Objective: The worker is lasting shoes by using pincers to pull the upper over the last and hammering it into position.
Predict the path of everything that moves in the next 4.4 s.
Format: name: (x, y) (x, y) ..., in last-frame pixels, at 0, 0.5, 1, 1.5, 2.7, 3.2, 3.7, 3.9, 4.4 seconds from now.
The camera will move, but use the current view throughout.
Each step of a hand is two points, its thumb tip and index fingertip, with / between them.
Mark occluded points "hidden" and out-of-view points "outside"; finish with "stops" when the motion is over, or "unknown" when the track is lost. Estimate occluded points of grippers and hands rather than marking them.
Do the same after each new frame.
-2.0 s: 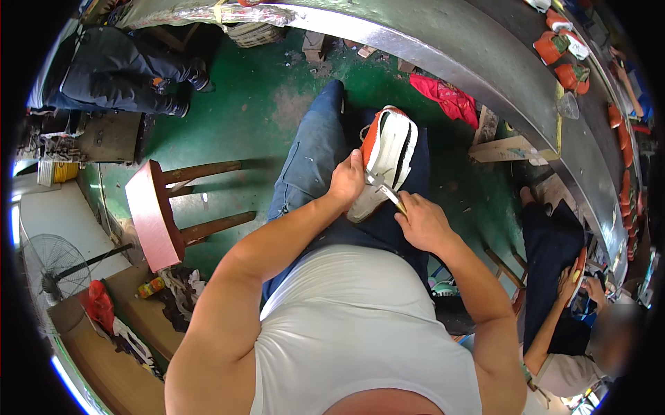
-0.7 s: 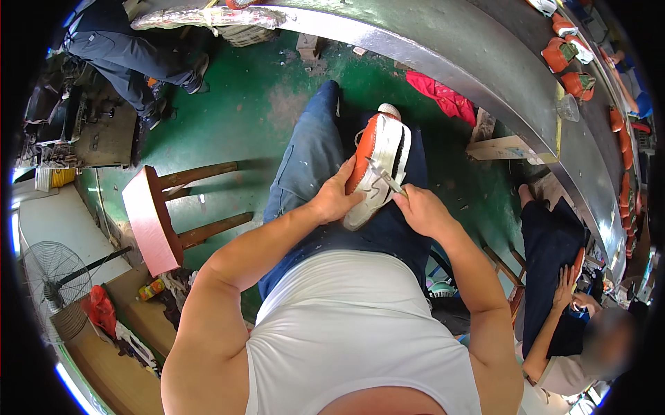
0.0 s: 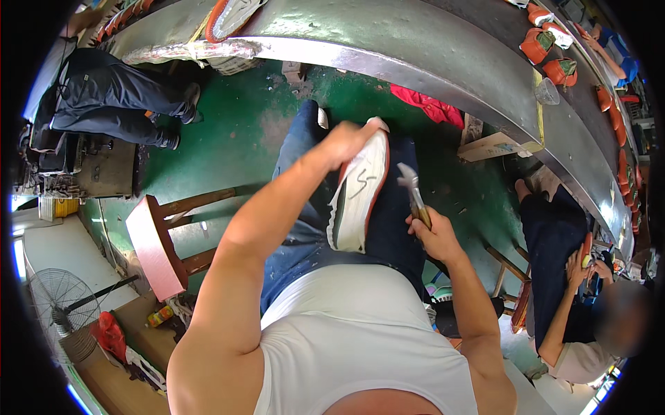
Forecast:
metal lasting pincers: (415, 194) (378, 193) (390, 201) (397, 168) (368, 222) (373, 244) (393, 215) (380, 217) (383, 239)
orange shoe on green last: (359, 189) (362, 191) (367, 185) (370, 189) (360, 192) (375, 186) (374, 190) (372, 190) (392, 102)
left hand: (378, 125)/(372, 142) (348, 171)/(359, 164) (364, 177)/(370, 155) (370, 179)/(348, 150) (358, 189)/(359, 167) (369, 198)/(352, 162) (362, 220)/(343, 184) (360, 219)/(344, 181) (345, 84)/(397, 95)
right hand: (413, 224)/(411, 213) (391, 218)/(396, 209) (396, 220)/(385, 222) (402, 176)/(400, 191) (384, 236)/(384, 228) (394, 263)/(398, 255) (402, 241)/(403, 237) (389, 234)/(396, 234) (397, 245)/(409, 224)

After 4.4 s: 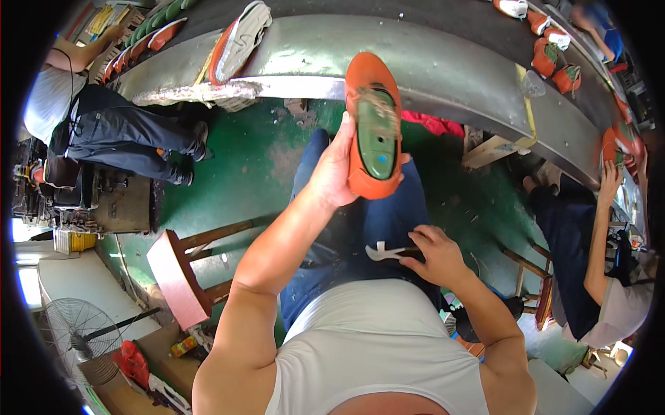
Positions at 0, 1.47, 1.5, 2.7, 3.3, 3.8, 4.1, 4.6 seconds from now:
metal lasting pincers: (393, 252) (403, 244) (403, 244) (396, 199) (391, 188) (388, 201) (398, 198) (411, 152)
orange shoe on green last: (373, 127) (464, 7) (464, 7) (453, 22) stops
orange shoe on green last: (239, 44) (246, 41) (248, 40) (356, 196) (354, 197) (354, 200) (358, 202) (368, 198)
left hand: (337, 114)/(386, 117) (240, 60)/(228, 57) (240, 63)/(227, 56) (360, 167)/(357, 142) (358, 165)/(360, 148) (360, 172)/(367, 153) (370, 164)/(373, 151) (361, 193)/(363, 176)
right hand: (407, 256)/(416, 236) (464, 39)/(476, 33) (466, 42)/(478, 35) (396, 227)/(391, 222) (391, 207)/(388, 210) (393, 221)/(397, 209) (402, 225)/(405, 221) (389, 177)/(405, 175)

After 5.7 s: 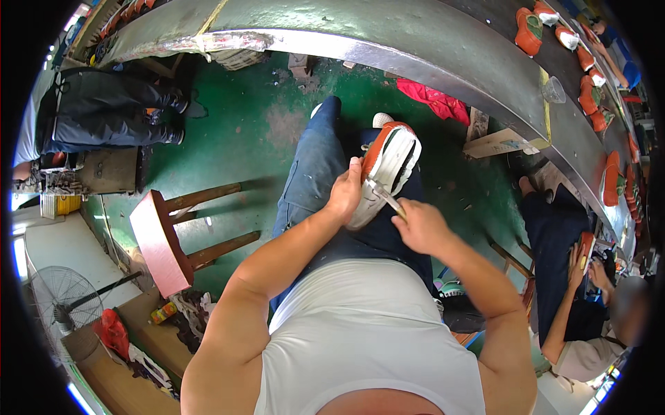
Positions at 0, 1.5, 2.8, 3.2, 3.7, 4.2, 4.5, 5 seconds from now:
metal lasting pincers: (387, 197) (402, 151) (391, 143) (386, 154) (491, 169) (450, 210) (433, 201) (395, 195)
orange shoe on green last: (383, 173) (383, 165) (349, 186) (354, 191) (358, 190) (370, 152) (371, 187) (380, 182)
beige string: hidden hidden hidden (367, 158) (423, 151) (409, 138) hidden hidden
left hand: (355, 161)/(365, 161) (377, 175)/(388, 150) (339, 203)/(358, 181) (318, 210)/(329, 162) (307, 200)/(330, 166) (381, 142)/(373, 115) (392, 151)/(383, 144) (362, 181)/(356, 184)
right hand: (396, 220)/(401, 209) (408, 164)/(413, 163) (422, 136)/(402, 121) (418, 141)/(412, 135) (496, 183)/(495, 169) (444, 230)/(441, 225) (430, 229)/(425, 218) (399, 214)/(396, 211)

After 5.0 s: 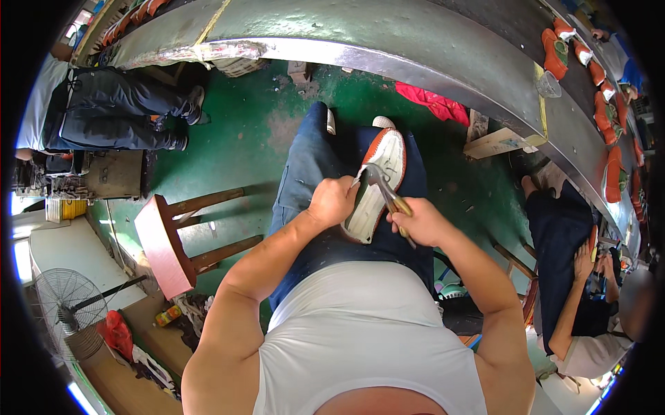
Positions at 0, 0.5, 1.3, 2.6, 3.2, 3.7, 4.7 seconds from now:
metal lasting pincers: (390, 197) (394, 193) (384, 187) (403, 169) (382, 205) (390, 223) (396, 182)
left hand: (357, 184)/(352, 187) (362, 190)/(353, 196) (363, 161)/(370, 154) (385, 169)/(374, 161) (378, 164)/(373, 160) (381, 190)/(366, 156) (376, 230)/(351, 176)
right hand: (394, 215)/(392, 213) (407, 219)/(405, 213) (388, 209)/(395, 208) (408, 186)/(414, 197) (400, 220)/(401, 207) (412, 241)/(413, 229) (401, 207)/(408, 208)

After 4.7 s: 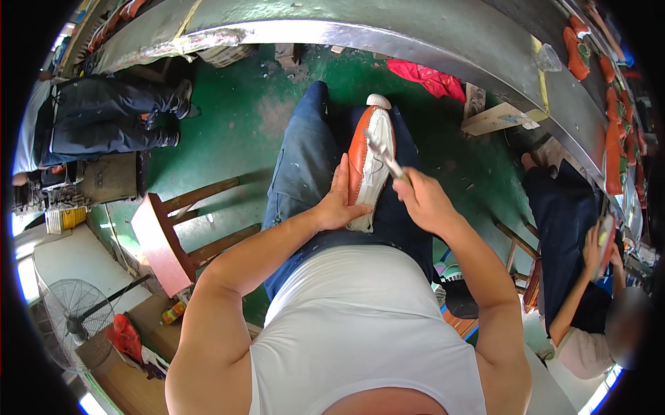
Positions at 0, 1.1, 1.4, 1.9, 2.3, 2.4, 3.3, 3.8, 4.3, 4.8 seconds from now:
metal lasting pincers: (388, 160) outside outside (471, 5) (464, 1) outside (432, 84) (381, 171) (373, 149) (374, 155)
orange shoe on green last: (370, 168) outside outside outside outside outside outside hidden hidden hidden
orange shoe with white insole: hidden outside outside outside outside outside (298, 5) (331, 161) (332, 162) (344, 155)
left hand: (370, 211)/(341, 157) outside outside outside outside outside outside (334, 131)/(327, 100) (335, 124)/(338, 103) (347, 115)/(348, 99)
right hand: (394, 186)/(402, 187) (470, 5)/(482, 1) (476, 11)/(487, 4) (478, 17)/(489, 6) (472, 12)/(483, 4) (468, 8)/(479, 1) (430, 112)/(434, 100) (387, 204)/(383, 191) (380, 176)/(382, 172) (387, 181)/(391, 162)

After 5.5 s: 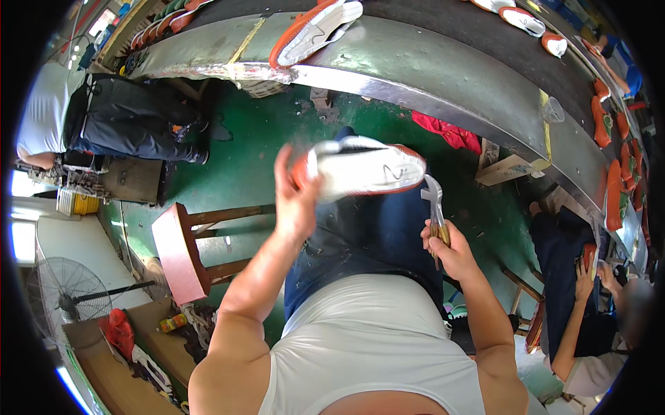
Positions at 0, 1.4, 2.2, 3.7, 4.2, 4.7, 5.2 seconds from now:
metal lasting pincers: (436, 213) (410, 214) (409, 203) (417, 204) (404, 224) (404, 210) (421, 201)
orange shoe with white insole: (359, 170) (393, 205) (392, 211) (386, 209) (393, 209) (388, 204) (390, 201)
left hand: (322, 175)/(290, 148) (387, 208)/(386, 179) (386, 233)/(373, 195) (377, 193)/(374, 195) (378, 237)/(375, 194) (372, 199)/(370, 191) (386, 209)/(392, 182)
right hand: (430, 238)/(427, 223) (411, 234)/(409, 236) (413, 217)/(423, 222) (415, 224)/(419, 230) (427, 239)/(424, 218) (418, 228)/(422, 215) (425, 220)/(430, 218)

